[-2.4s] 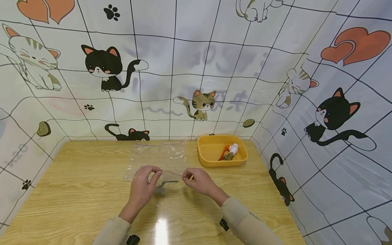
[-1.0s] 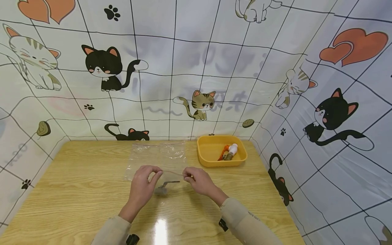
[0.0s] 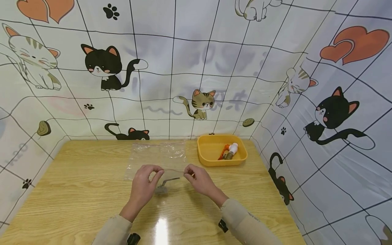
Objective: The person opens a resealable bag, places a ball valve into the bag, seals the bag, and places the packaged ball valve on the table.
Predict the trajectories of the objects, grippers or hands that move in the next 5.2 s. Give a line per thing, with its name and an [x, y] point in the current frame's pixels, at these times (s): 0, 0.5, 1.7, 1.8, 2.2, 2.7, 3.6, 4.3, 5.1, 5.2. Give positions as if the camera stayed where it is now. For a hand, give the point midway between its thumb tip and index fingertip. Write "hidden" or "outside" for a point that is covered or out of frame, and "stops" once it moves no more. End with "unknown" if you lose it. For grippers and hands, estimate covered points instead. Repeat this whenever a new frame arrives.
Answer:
clear resealable bag containing a small paint roller: [165, 184] [165, 185] [164, 191] [164, 191] [163, 191] [158, 193] [123, 196] [115, 198] [113, 196] [113, 196]
left hand: [165, 173] [166, 173] [161, 173] [160, 172] [159, 187] [154, 188] [115, 190] [106, 185] [152, 174] [157, 176]
right hand: [186, 175] [182, 176] [176, 183] [176, 183] [176, 183] [178, 182] [192, 181] [196, 180] [191, 176] [189, 176]

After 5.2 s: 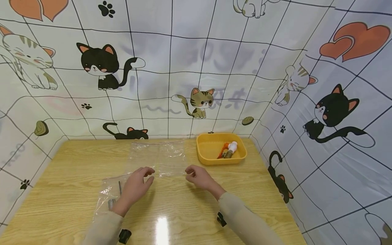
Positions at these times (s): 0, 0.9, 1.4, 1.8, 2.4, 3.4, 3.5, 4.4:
clear resealable bag with red zip line: [171, 158] [171, 158] [171, 157] [172, 158] [172, 164] [174, 170] [174, 171] [164, 180]
left hand: [156, 175] [164, 182] [163, 181] [162, 181] [161, 179] [162, 156] stops
right hand: [188, 175] [183, 160] [181, 160] [184, 163] [186, 160] [189, 170] [187, 172] [177, 184]

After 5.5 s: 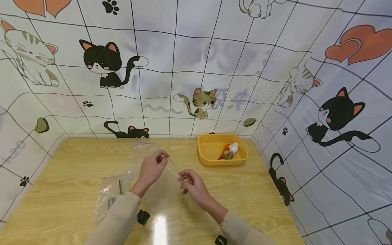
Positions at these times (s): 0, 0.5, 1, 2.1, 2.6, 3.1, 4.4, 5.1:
clear resealable bag with red zip line: [163, 185] [163, 188] [165, 189] [171, 184] [173, 185] stops
left hand: [170, 157] [174, 161] [175, 167] [178, 165] [176, 171] [178, 172] stops
right hand: [183, 178] [179, 176] [179, 170] [187, 169] [189, 175] [189, 175] [228, 150] [230, 152]

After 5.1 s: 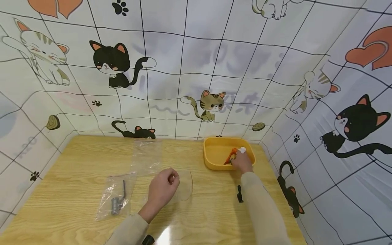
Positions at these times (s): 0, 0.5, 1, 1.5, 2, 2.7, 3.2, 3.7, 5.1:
white plastic ball valve with orange handle: [239, 152] [225, 151] [217, 153] [214, 154] [213, 151] [206, 150] [190, 167] [184, 180] [179, 191]
left hand: [180, 179] [180, 179] [180, 178] [181, 179] [180, 179] [179, 174] [178, 171] [177, 170] [180, 173]
right hand: [237, 157] [228, 151] [219, 153] [218, 152] [215, 150] [208, 150] [195, 165] [188, 179] [184, 188]

